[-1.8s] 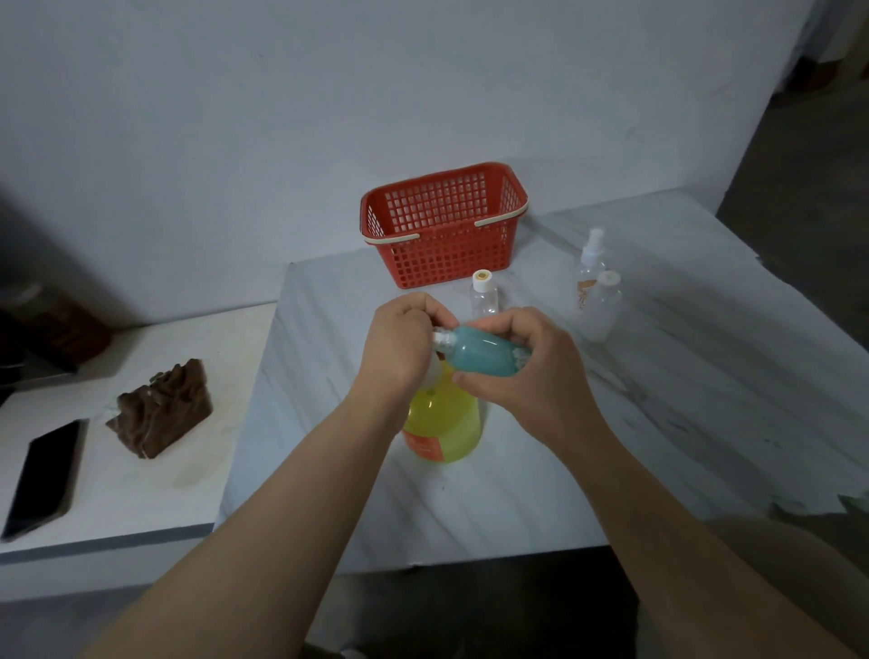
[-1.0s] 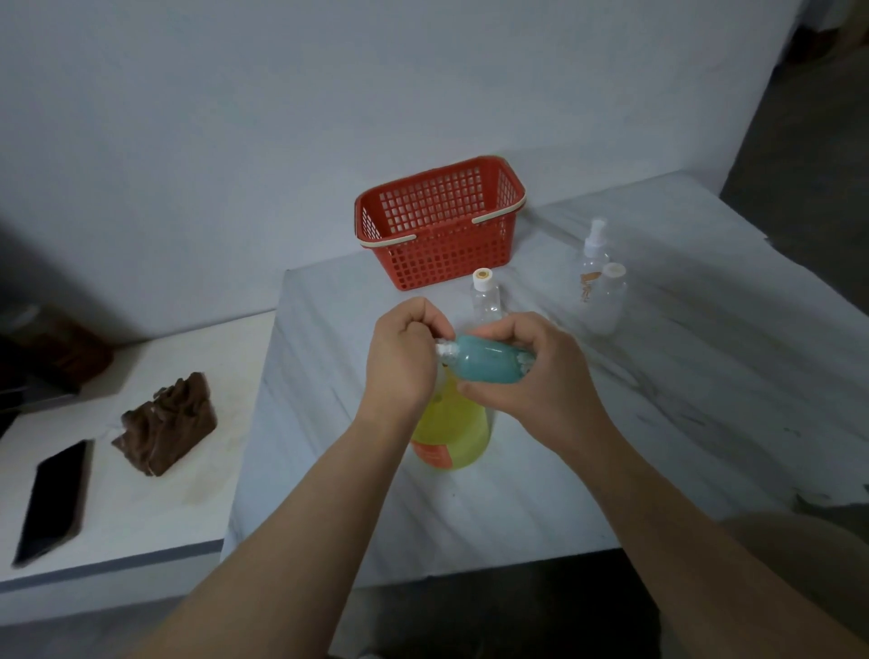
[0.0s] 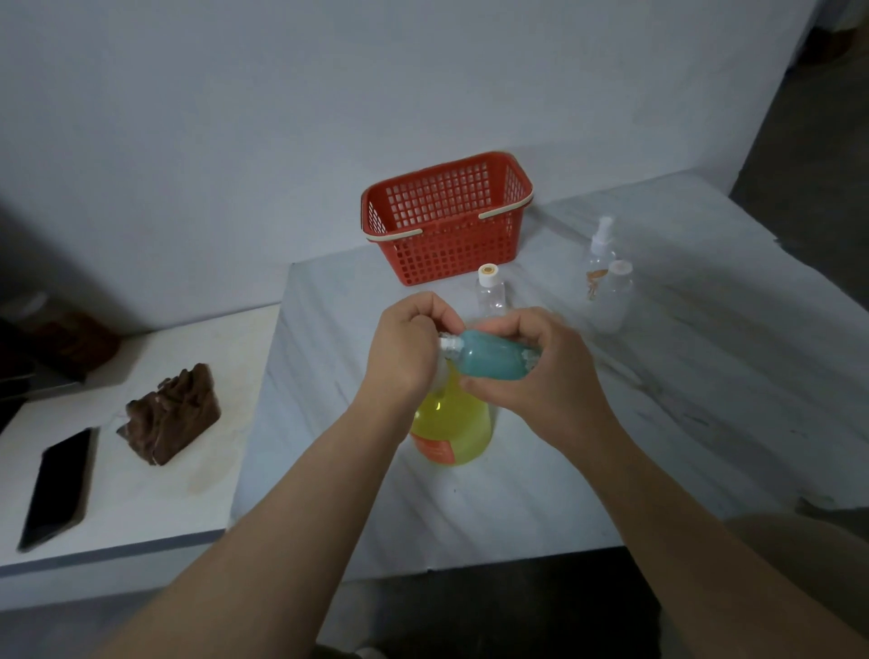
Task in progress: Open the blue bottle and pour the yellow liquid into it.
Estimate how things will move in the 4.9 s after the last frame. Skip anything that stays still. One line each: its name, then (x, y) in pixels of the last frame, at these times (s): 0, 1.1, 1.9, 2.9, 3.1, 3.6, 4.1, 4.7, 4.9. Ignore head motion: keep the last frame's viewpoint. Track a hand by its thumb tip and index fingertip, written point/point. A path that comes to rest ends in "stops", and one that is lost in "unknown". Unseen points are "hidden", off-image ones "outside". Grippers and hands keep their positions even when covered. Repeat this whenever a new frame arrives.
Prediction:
left hand: (423, 340)/(458, 334) (427, 340)/(464, 328) (424, 331)/(461, 317) (425, 333)/(462, 322) (426, 328)/(462, 316) (424, 341)/(460, 331) (423, 331)/(460, 320) (427, 331)/(464, 320) (424, 337)/(459, 329)

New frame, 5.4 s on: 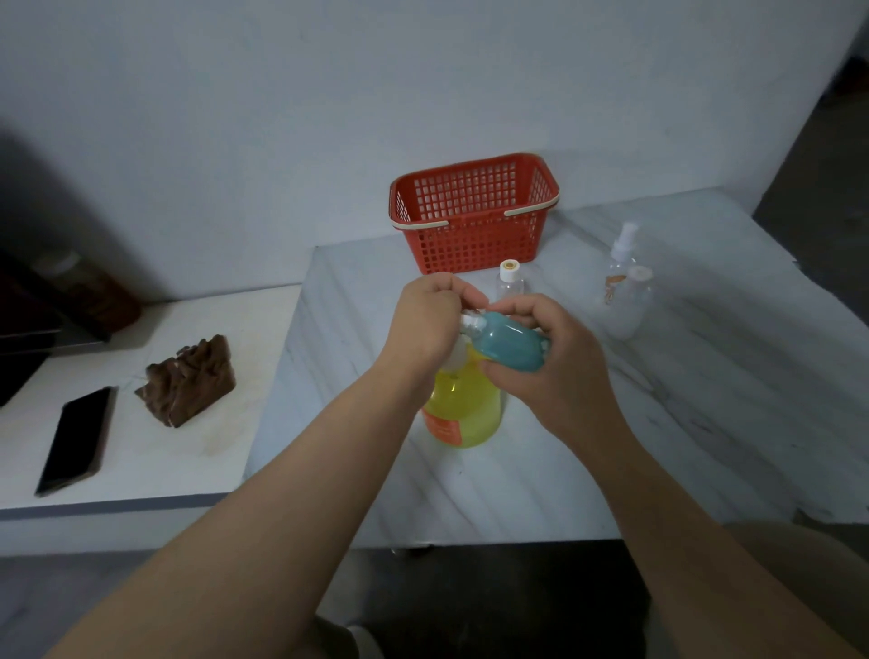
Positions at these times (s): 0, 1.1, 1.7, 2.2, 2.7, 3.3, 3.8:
right hand: (475, 363)/(488, 313) (471, 368)/(487, 325) (481, 366)/(487, 330) (483, 362)/(490, 330) (478, 361)/(491, 328) (481, 364)/(487, 333) (482, 364)/(495, 326)

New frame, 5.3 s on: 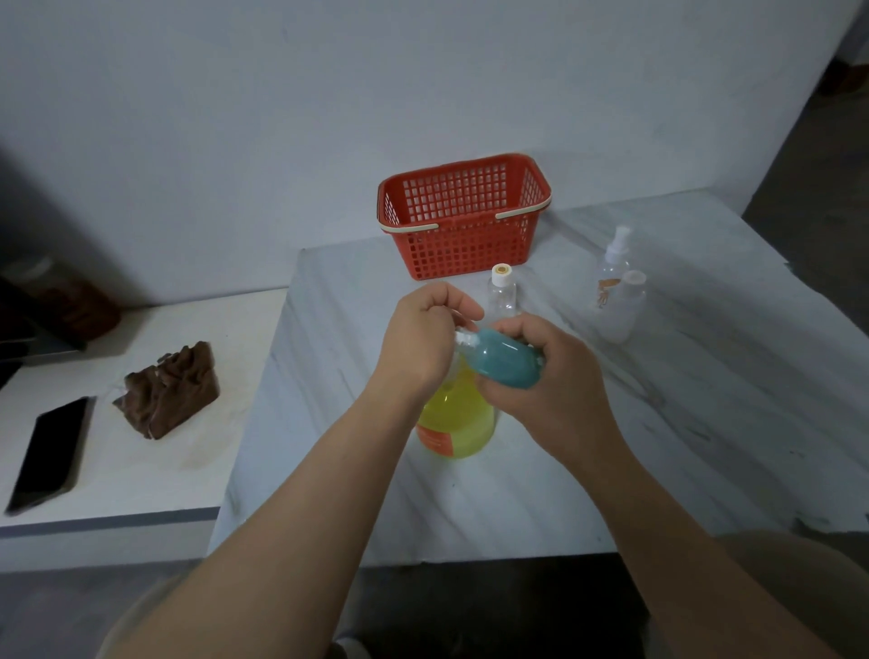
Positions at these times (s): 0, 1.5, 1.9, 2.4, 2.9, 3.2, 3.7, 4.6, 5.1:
left hand: (435, 327)/(477, 317) (437, 329)/(475, 324) (436, 315)/(475, 310) (432, 322)/(471, 312) (436, 320)/(474, 316) (443, 305)/(476, 305) (440, 329)/(477, 333) (440, 319)/(481, 329) (439, 327)/(480, 334)

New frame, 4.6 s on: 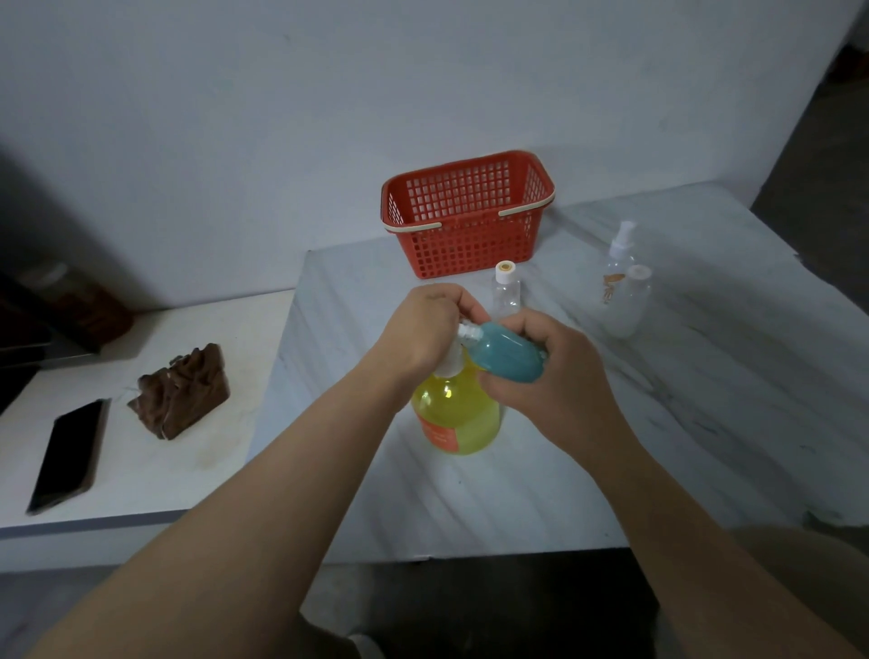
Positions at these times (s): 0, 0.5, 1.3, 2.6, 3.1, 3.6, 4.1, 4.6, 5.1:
small blue bottle: (505, 352) (504, 356) (505, 357) (504, 355) (505, 349) (505, 355) (506, 352) (517, 348) (528, 349)
left hand: (444, 317)/(484, 326) (443, 325)/(483, 331) (447, 324)/(485, 331) (447, 326)/(485, 329) (444, 312)/(483, 311) (444, 324)/(485, 323) (442, 315)/(480, 317) (450, 255)/(474, 300) (430, 255)/(454, 292)
right hand: (476, 378)/(483, 348) (476, 382)/(485, 353) (474, 384)/(484, 352) (474, 383)/(485, 352) (477, 378)/(487, 348) (473, 382)/(483, 348) (476, 378)/(489, 351) (486, 375)/(500, 344) (491, 378)/(513, 357)

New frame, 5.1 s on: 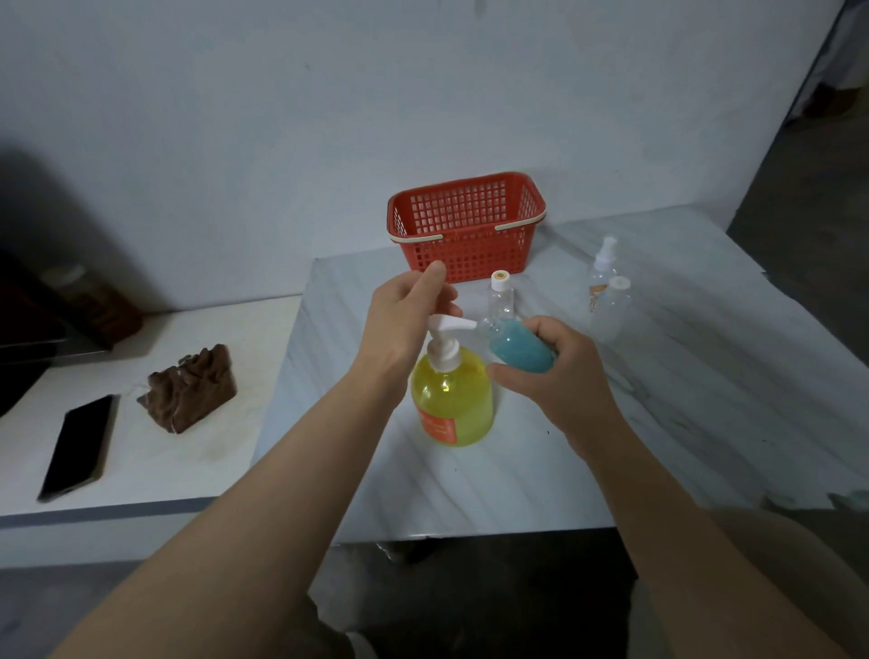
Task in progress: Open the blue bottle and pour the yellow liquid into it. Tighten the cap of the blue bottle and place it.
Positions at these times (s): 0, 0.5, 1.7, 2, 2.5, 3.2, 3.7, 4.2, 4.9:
small blue bottle: (519, 345) (455, 414) (353, 453) (377, 436) (442, 414) (534, 338) (563, 304) (568, 297) (569, 293)
white spray cap with tube: hidden (262, 548) (265, 444) (265, 417) (303, 346) (492, 307) (563, 260) (567, 247) (560, 245)
left hand: (435, 260)/(455, 293) (351, 362)/(364, 349) (284, 502)/(277, 476) (310, 402)/(289, 406) (365, 336)/(364, 318) (486, 306)/(493, 281) (553, 249)/(542, 256) (555, 255)/(555, 253) (557, 261)/(550, 257)
right hand: (486, 371)/(505, 352) (413, 447)/(431, 410) (316, 488)/(336, 460) (334, 469)/(356, 436) (404, 430)/(418, 406) (491, 357)/(514, 327) (525, 317)/(550, 297) (532, 304)/(554, 287) (538, 302)/(562, 285)

